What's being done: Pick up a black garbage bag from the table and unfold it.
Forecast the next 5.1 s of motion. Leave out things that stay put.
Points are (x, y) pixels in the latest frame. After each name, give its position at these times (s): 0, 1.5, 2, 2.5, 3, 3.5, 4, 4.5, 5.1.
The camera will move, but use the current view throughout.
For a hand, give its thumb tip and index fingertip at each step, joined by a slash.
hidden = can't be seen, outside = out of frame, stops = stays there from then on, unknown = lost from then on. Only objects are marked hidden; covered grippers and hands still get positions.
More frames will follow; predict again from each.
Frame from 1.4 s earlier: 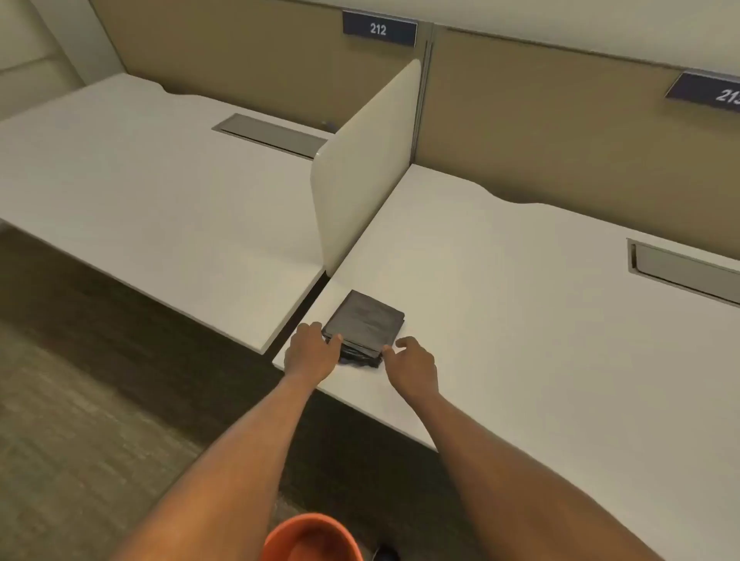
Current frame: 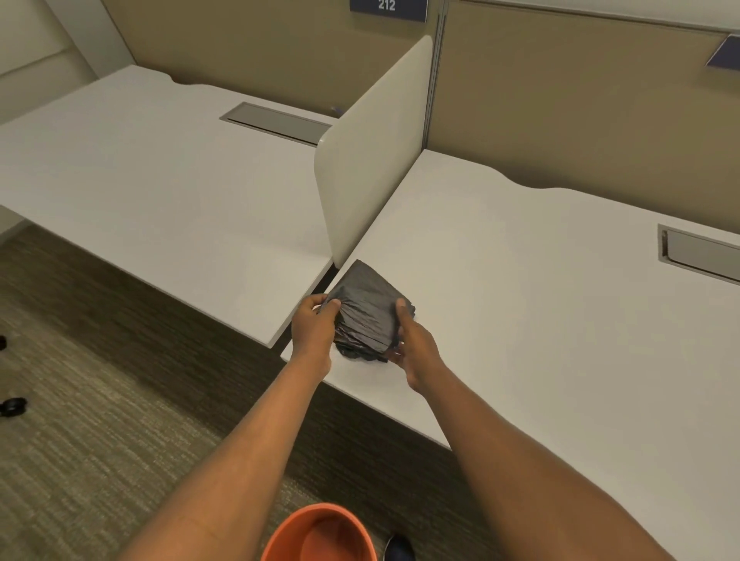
black garbage bag: (368, 307) outside outside outside outside outside outside outside outside
left hand: (333, 300)/(332, 297) outside outside outside outside outside outside unknown
right hand: (395, 302)/(383, 320) outside outside outside outside outside outside outside outside

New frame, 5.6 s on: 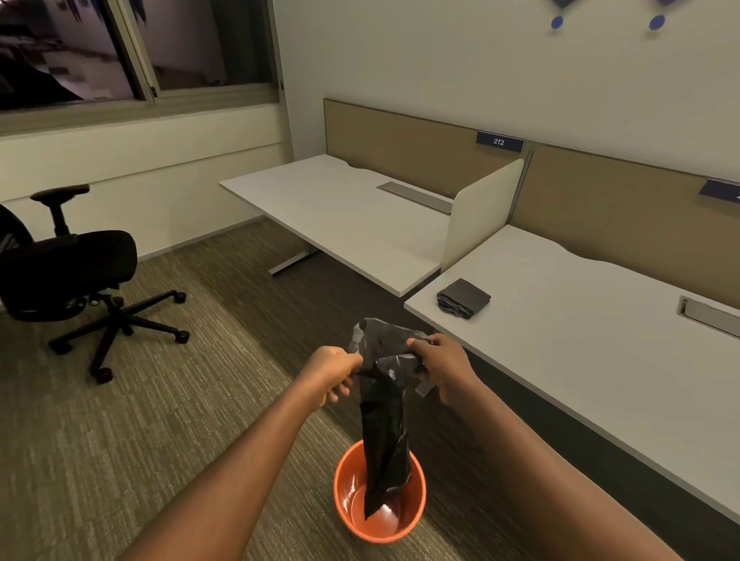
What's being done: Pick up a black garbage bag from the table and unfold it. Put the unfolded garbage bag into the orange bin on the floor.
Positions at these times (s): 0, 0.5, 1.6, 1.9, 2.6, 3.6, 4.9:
black garbage bag: (385, 407) (385, 364) (366, 367) (377, 264) (383, 368) (383, 444) (388, 442)
left hand: (357, 365)/(358, 373) (373, 347)/(333, 348) (280, 323)/(285, 324) (314, 258)/(314, 250) (322, 337)/(325, 334) (286, 416)/(297, 411) (329, 420)/(334, 435)
right hand: (406, 342)/(412, 342) (414, 330)/(407, 326) (446, 323)/(445, 334) (436, 277)/(432, 257) (421, 351)/(410, 340) (469, 423)/(457, 411) (453, 415)/(445, 434)

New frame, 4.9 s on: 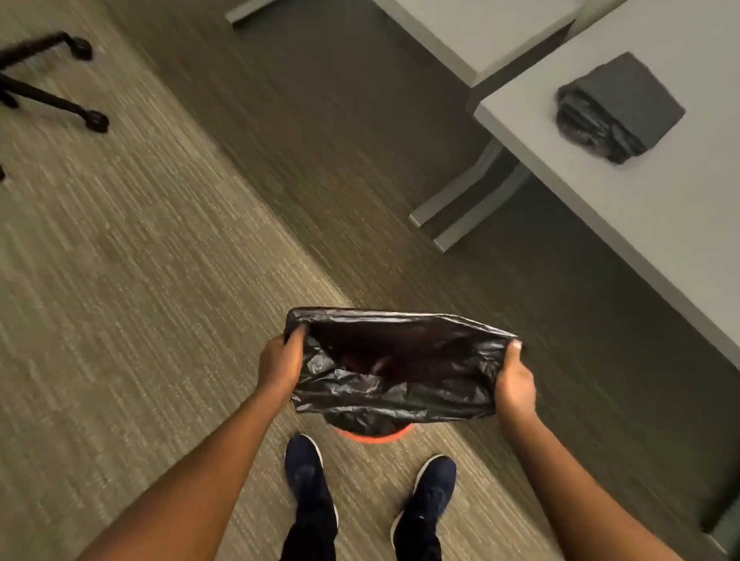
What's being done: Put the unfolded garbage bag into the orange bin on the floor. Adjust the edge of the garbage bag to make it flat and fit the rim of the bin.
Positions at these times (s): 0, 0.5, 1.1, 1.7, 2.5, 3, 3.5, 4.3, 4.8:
black garbage bag: (399, 368) (390, 372) (375, 350) (373, 361) (373, 372) stops
orange bin: (372, 435) (372, 435) (372, 435) (372, 435) (372, 435) (372, 435) (372, 435) (373, 372) (373, 370)
left hand: (301, 323)/(310, 345) (311, 357)/(315, 375) (307, 320)/(309, 337) (313, 363)/(315, 375) (320, 432)/(323, 429) (326, 456)/(326, 452) (305, 421)/(302, 415) (320, 406)/(335, 409) (321, 416)/(341, 415)
right hand: (520, 343)/(492, 357) (473, 359)/(466, 368) (443, 299)/(442, 323) (428, 339)/(430, 355) (436, 420)/(436, 422) (423, 428)/(433, 429) (448, 401)/(449, 399) (434, 387)/(421, 395) unknown

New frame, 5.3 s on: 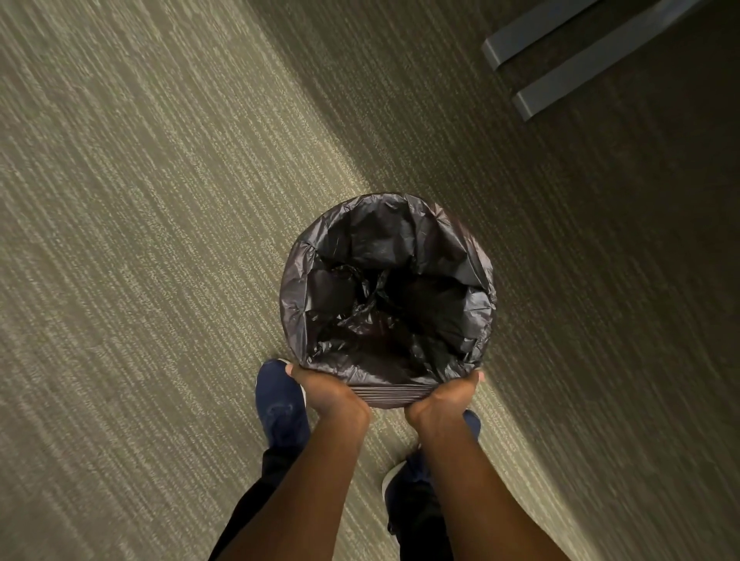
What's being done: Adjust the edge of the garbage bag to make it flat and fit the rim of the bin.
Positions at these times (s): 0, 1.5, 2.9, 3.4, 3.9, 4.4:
black garbage bag: (387, 298) (388, 303) (378, 302) (384, 302) (382, 311) (331, 279)
orange bin: (387, 300) (387, 301) (376, 300) (384, 301) (383, 309) (329, 276)
left hand: (297, 357)/(324, 347) (333, 224)/(300, 198) (328, 216)/(306, 255) (303, 219)/(304, 251) (315, 333)/(315, 328) (242, 309)/(244, 303)
right hand: (470, 365)/(439, 348) (417, 204)/(429, 185) (422, 276)/(454, 230) (511, 272)/(493, 276) (455, 323)/(457, 319) (425, 298)/(427, 288)

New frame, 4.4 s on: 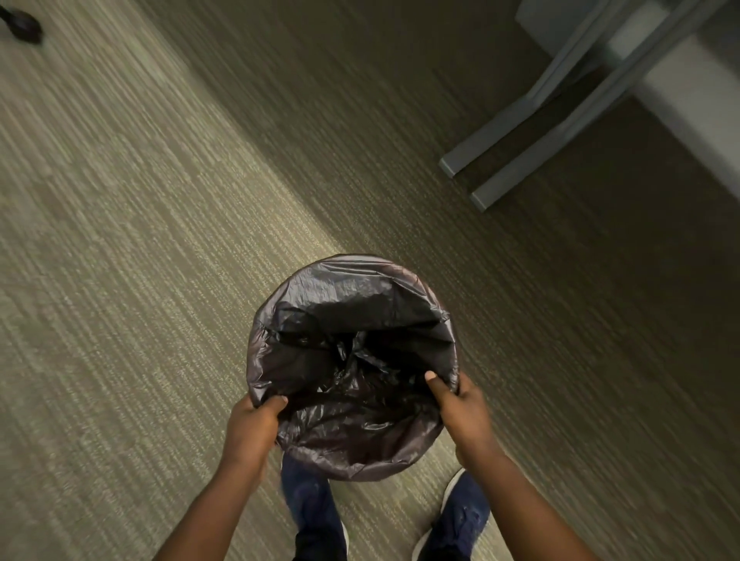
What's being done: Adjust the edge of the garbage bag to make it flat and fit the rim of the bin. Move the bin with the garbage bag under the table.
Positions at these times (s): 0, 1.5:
black garbage bag: (353, 365) (597, 202)
orange bin: (353, 365) (591, 209)
left hand: (283, 399)/(285, 394) (555, 223)/(532, 203)
right hand: (427, 373)/(427, 364) (598, 255)/(597, 251)

